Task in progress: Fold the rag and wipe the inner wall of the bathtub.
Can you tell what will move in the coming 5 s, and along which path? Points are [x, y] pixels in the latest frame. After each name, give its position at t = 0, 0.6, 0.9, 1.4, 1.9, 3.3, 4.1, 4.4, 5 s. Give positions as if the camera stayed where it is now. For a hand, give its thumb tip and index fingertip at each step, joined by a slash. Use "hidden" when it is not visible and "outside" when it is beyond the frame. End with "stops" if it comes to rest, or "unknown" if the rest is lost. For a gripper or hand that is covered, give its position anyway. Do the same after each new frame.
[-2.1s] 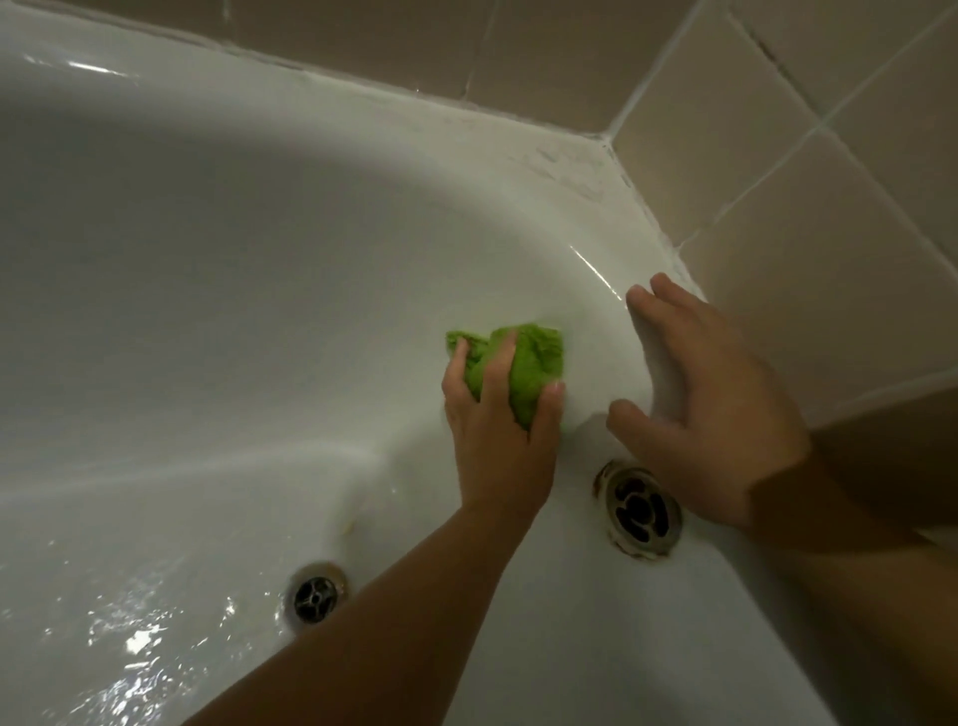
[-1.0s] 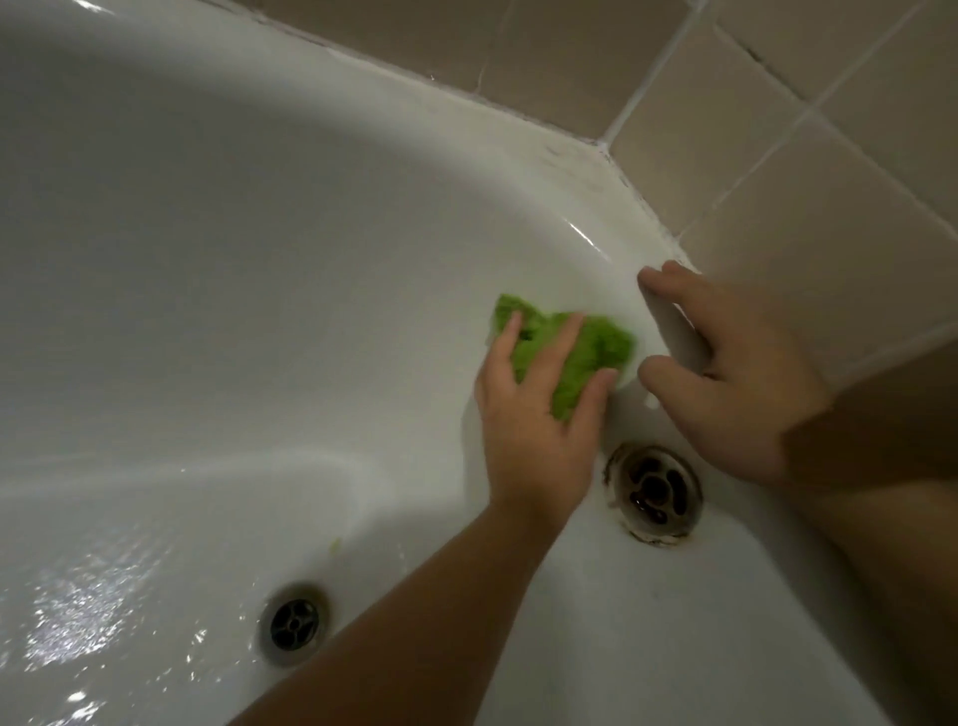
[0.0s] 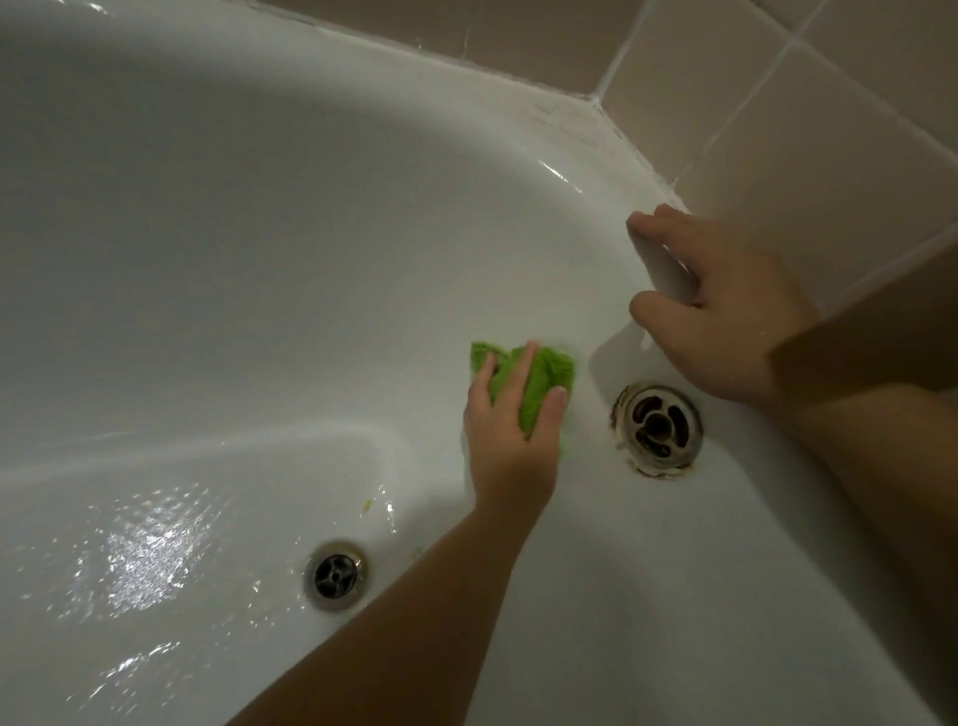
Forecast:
green cleaning rag: [525, 386] [566, 412] [504, 451] [484, 476] [526, 505] [746, 484] [753, 641] [690, 649] [548, 600]
left hand: [560, 394]/[534, 347] [589, 421]/[570, 365] [517, 431]/[493, 406] [509, 466]/[485, 437] [551, 498]/[526, 460] [774, 448]/[746, 420] [779, 595]/[719, 520] [721, 619]/[668, 550] [574, 606]/[541, 552]
right hand: [635, 293]/[636, 209] [640, 292]/[631, 213] [633, 291]/[631, 212] [616, 304]/[631, 203] [737, 425]/[727, 330] [836, 472]/[794, 400] [911, 586]/[859, 493] [916, 584]/[862, 491] [831, 525]/[816, 425]

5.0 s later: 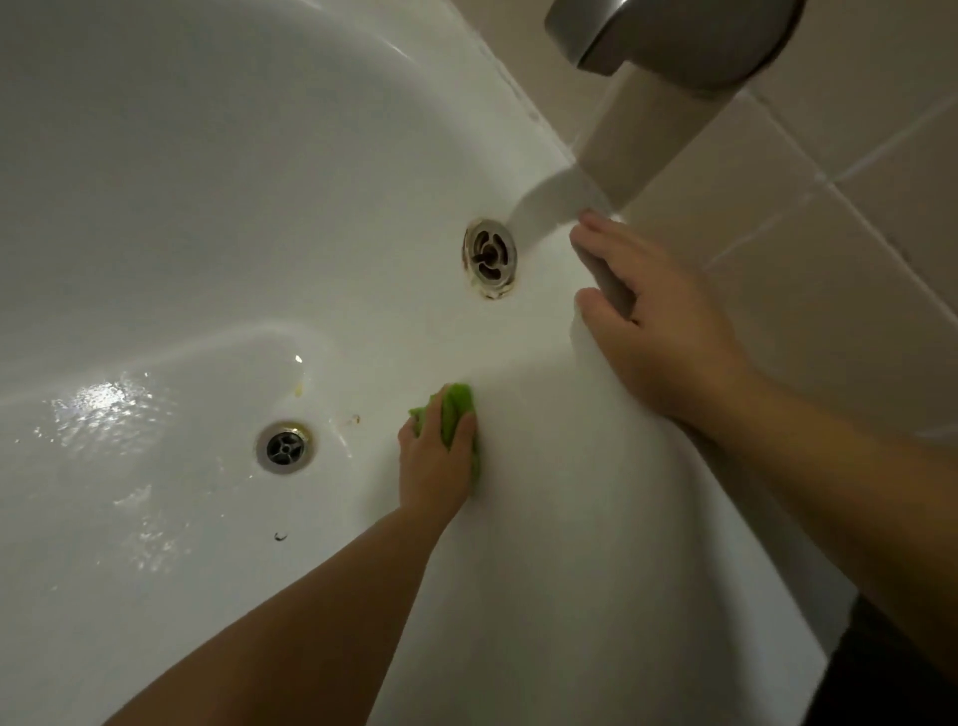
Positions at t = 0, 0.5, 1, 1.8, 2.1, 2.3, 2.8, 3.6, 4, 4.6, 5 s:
green cleaning rag: [451, 419] [530, 429] [433, 490] [420, 541] [491, 576] [476, 672] [365, 651] outside outside outside outside
left hand: [469, 417]/[443, 388] [557, 433]/[524, 390] [454, 485]/[427, 472] [445, 538]/[426, 521] [517, 586]/[491, 546] [498, 705]/[481, 630] [386, 656]/[369, 641] outside outside outside outside
right hand: [589, 290]/[581, 222] [598, 332]/[596, 256] [608, 386]/[579, 325] [602, 385]/[576, 356] [581, 411]/[554, 391] [547, 492]/[564, 494] [425, 660]/[425, 631] outside/[307, 689] outside unknown

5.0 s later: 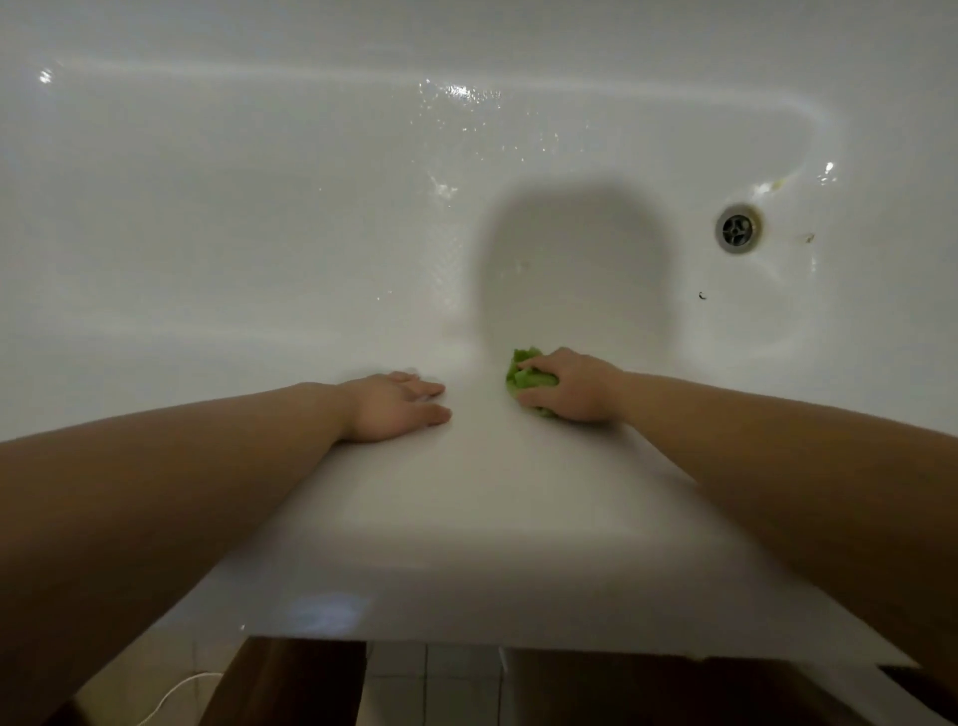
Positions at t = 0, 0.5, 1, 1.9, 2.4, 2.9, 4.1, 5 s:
green cleaning rag: [531, 377] [506, 375] [378, 454] [251, 455] [252, 399] [338, 365] outside outside
left hand: [446, 411]/[439, 382] [385, 405]/[388, 381] [325, 410]/[337, 393] [222, 413]/[249, 395] [166, 407]/[190, 382] [164, 406]/[191, 379] outside outside
right hand: [513, 396]/[516, 364] [491, 396]/[497, 366] [371, 490]/[359, 442] [247, 489]/[238, 444] [234, 421]/[247, 391] [319, 381]/[347, 364] outside outside

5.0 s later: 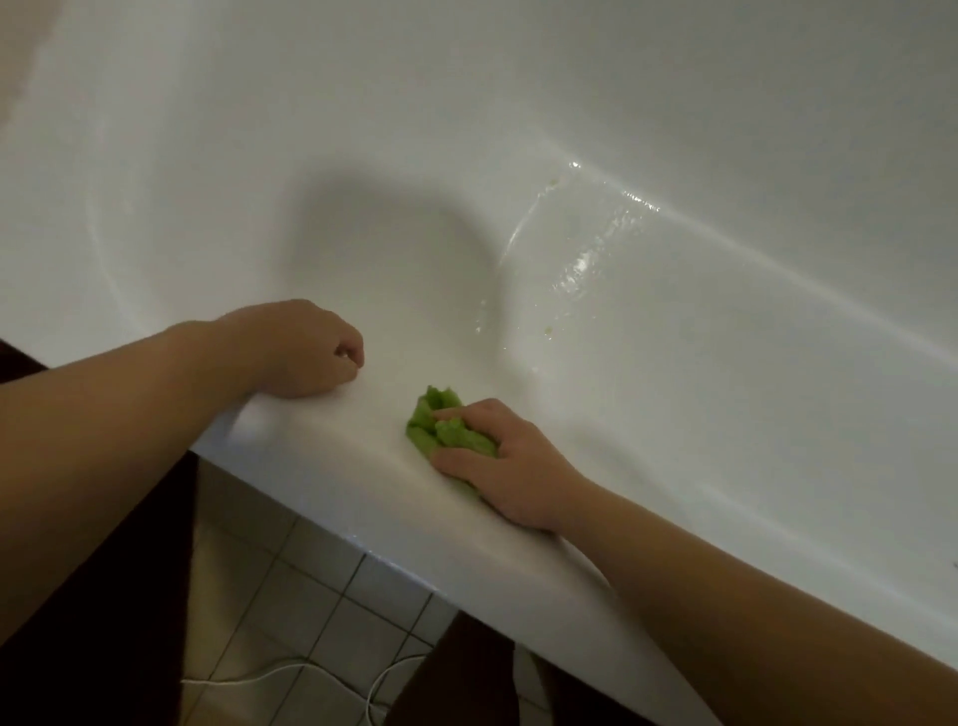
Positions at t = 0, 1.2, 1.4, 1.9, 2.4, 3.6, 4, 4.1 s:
green cleaning rag: [448, 431] [367, 361] [446, 367] [302, 287] [374, 277] [370, 174] [419, 268] [417, 270]
left hand: [352, 359]/[364, 363] [236, 173]/[257, 155] [228, 144]/[257, 125] [226, 91]/[260, 74] [211, 42]/[255, 7] [223, 56]/outside [331, 149]/[360, 102] [352, 204]/[383, 167]
right hand: [435, 456]/[431, 421] [360, 382]/[365, 359] [420, 372]/[452, 361] [279, 306]/[313, 269] [344, 271]/[393, 263] [340, 166]/[385, 160] [386, 281]/[431, 261] [381, 291]/[437, 260]

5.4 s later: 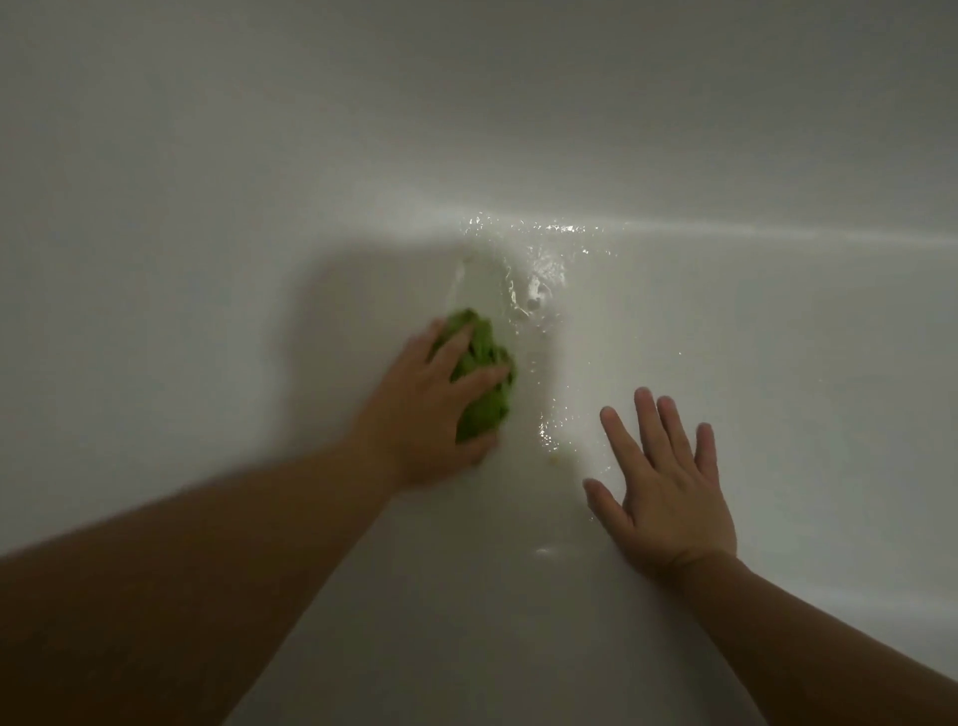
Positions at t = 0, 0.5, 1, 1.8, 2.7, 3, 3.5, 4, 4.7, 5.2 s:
green cleaning rag: [474, 376] [481, 307] [576, 479] [629, 418] [682, 416] [523, 297] [667, 420] [707, 385] [773, 376] [775, 297]
left hand: [492, 434]/[497, 373] [496, 350]/[505, 282] [587, 544]/[606, 478] [644, 467]/[657, 408] [693, 462]/[706, 400] [553, 315]/[520, 255] [671, 457]/[675, 389] [721, 419]/[720, 357] [784, 414]/[788, 358] [782, 340]/[799, 270]
right hand: [595, 476]/[614, 411] [642, 472]/[660, 409] [687, 484]/[706, 421] [711, 491]/[721, 427] [787, 466]/[813, 407] [790, 454]/[814, 398] [781, 436]/[818, 377] [805, 440]/[823, 378] [868, 444]/[886, 384] [935, 465]/outside

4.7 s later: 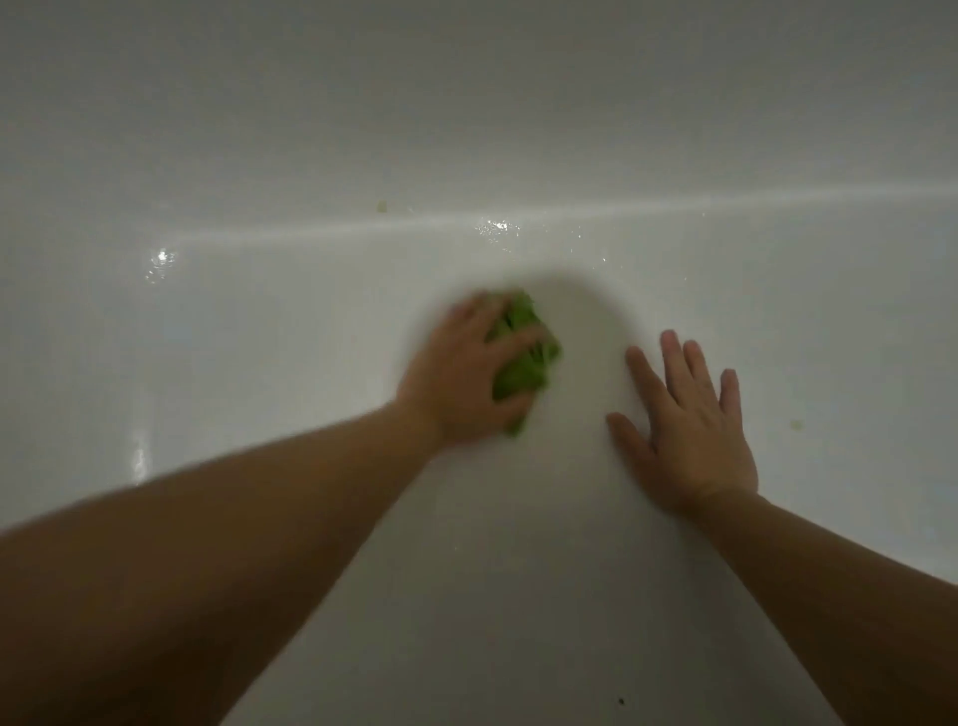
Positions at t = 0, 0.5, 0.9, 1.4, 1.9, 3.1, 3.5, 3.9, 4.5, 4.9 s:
green cleaning rag: [521, 356] [517, 279] [612, 477] [602, 247] [602, 428] [782, 293] [772, 521] [812, 261] [844, 331] [948, 388]
left hand: [530, 393]/[539, 337] [528, 320]/[538, 249] [614, 534]/[637, 470] [623, 286]/[617, 220] [590, 474]/[633, 415] [805, 329]/[798, 265] [775, 566]/[803, 504] [847, 291]/[823, 231] [871, 372]/[849, 311] outside
right hand: [619, 412]/[640, 350] [683, 425]/[715, 361] [689, 442]/[713, 373] [713, 413]/[721, 350] [756, 436]/[777, 371] [880, 420]/[890, 353] [915, 450]/[923, 381] [928, 429]/[937, 364] outside outside

